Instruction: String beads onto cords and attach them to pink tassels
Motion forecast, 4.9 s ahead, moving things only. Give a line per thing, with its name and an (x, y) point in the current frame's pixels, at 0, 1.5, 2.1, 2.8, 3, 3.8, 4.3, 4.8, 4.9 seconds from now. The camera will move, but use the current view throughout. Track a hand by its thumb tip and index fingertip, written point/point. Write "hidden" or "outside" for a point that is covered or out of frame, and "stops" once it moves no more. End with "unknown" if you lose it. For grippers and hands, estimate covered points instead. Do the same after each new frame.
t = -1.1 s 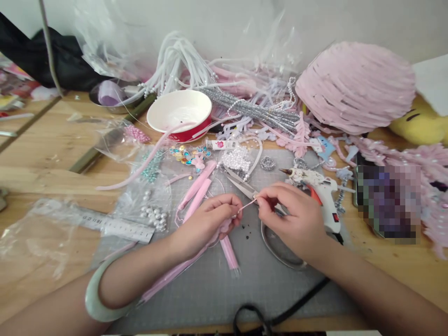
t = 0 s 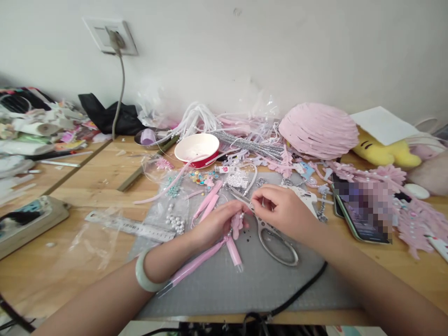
pink flower charm with thin cord: (237, 224) (237, 233) (239, 232) (239, 233) (239, 234) (241, 223) (243, 224) stops
left hand: (243, 204)/(251, 215) (243, 216)/(248, 202) (244, 215)/(249, 204) (244, 217)/(249, 209) (245, 220)/(247, 215) (242, 207)/(247, 204) (249, 215)/(248, 211) (252, 218)/(251, 220) (253, 219)/(251, 220)
right hand: (255, 203)/(255, 210) (243, 170)/(248, 176) (169, 176)/(168, 179) (164, 178)/(165, 182) (164, 178)/(165, 183) (157, 163)/(158, 169) (259, 214)/(258, 211) (253, 222)/(254, 221) (253, 224)/(254, 222)

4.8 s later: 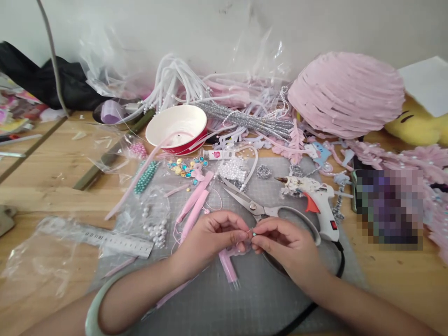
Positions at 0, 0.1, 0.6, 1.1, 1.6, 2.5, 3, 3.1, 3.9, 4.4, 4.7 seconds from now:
right hand: (253, 239)/(255, 237) (252, 241)/(254, 239) (252, 240)/(252, 240) (252, 242)/(251, 241) (250, 243)/(252, 242) (255, 242)/(245, 238) (251, 241)/(249, 236) (250, 241)/(250, 237) (251, 236)/(252, 238) (255, 241)/(255, 242) (257, 242)/(257, 241)

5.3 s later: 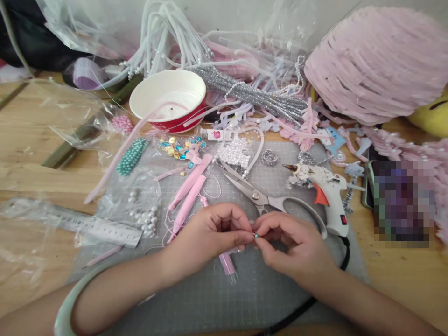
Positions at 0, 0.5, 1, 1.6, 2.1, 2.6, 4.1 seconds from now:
pink flower charm with thin cord: (236, 249) (236, 250) (237, 247) (237, 253) (241, 263) (242, 262) (245, 259)
small teal bead: (255, 236) (256, 235) (260, 229) (257, 237) (259, 249) hidden (258, 227)
left hand: (257, 239)/(249, 237) (257, 241)/(253, 237) (254, 234)/(253, 239) (258, 239)/(249, 235) (263, 253)/(251, 243) (260, 245)/(252, 244) (258, 236)/(250, 237)
right hand: (260, 241)/(258, 242) (260, 242)/(259, 240) (262, 235)/(270, 239) (258, 247)/(270, 248) (257, 251)/(272, 245) (259, 247)/(271, 246) (262, 234)/(253, 226)

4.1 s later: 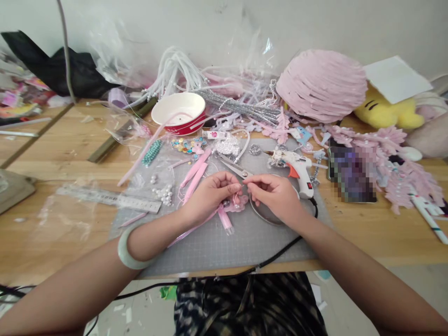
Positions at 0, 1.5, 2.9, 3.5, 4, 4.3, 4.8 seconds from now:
pink flower charm with thin cord: (237, 202) (234, 203) (234, 207) (233, 209) (231, 211) (230, 213) (232, 205)
left hand: (244, 185)/(239, 189) (244, 186)/(243, 190) (247, 189)/(243, 195) (247, 189)/(243, 195) (246, 190)/(244, 196) (247, 192)/(244, 198) (240, 192)/(241, 192)
right hand: (248, 188)/(242, 186) (245, 183)/(241, 184) (248, 190)/(247, 193) (249, 187)/(248, 192) (248, 191)/(245, 188) (248, 193)/(246, 196) (244, 188)/(245, 196)

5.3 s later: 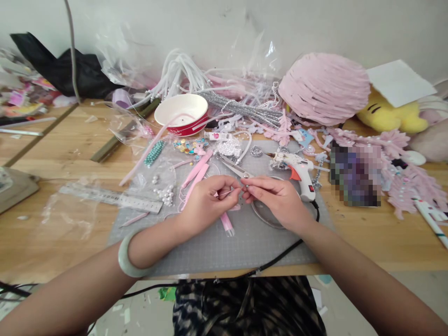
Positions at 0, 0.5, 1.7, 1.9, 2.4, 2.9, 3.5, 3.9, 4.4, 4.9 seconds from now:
right hand: (249, 190)/(239, 186) (246, 193)/(245, 195) (247, 192)/(250, 199) (246, 193)/(248, 200) (248, 194)/(247, 187) (244, 197)/(242, 193) (246, 196)/(240, 193) (247, 194)/(241, 194) (246, 193)/(245, 194) (246, 193)/(248, 198)

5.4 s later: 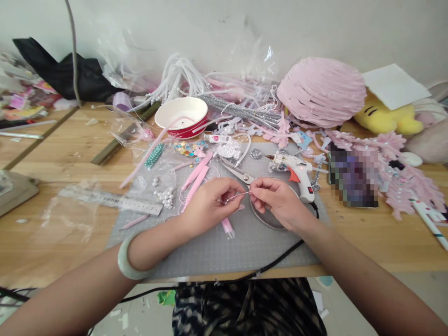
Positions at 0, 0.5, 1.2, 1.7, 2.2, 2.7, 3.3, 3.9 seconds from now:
pink flower charm with thin cord: (237, 207) (235, 207) (224, 198) (224, 201) (224, 200) (225, 201) (224, 203) (225, 207)
left hand: (241, 196)/(242, 194) (238, 196)/(242, 197) (236, 195)/(241, 198) (237, 197)/(241, 198) (237, 197)/(240, 199) (238, 198)/(242, 200) (240, 198)/(243, 202) (240, 202)/(243, 207)
right hand: (250, 192)/(251, 196) (250, 193)/(249, 196) (246, 198)/(245, 193) (245, 201)/(244, 195) (245, 199)/(240, 192) (246, 197)/(240, 191) (247, 200)/(240, 192) (249, 202)/(238, 195)

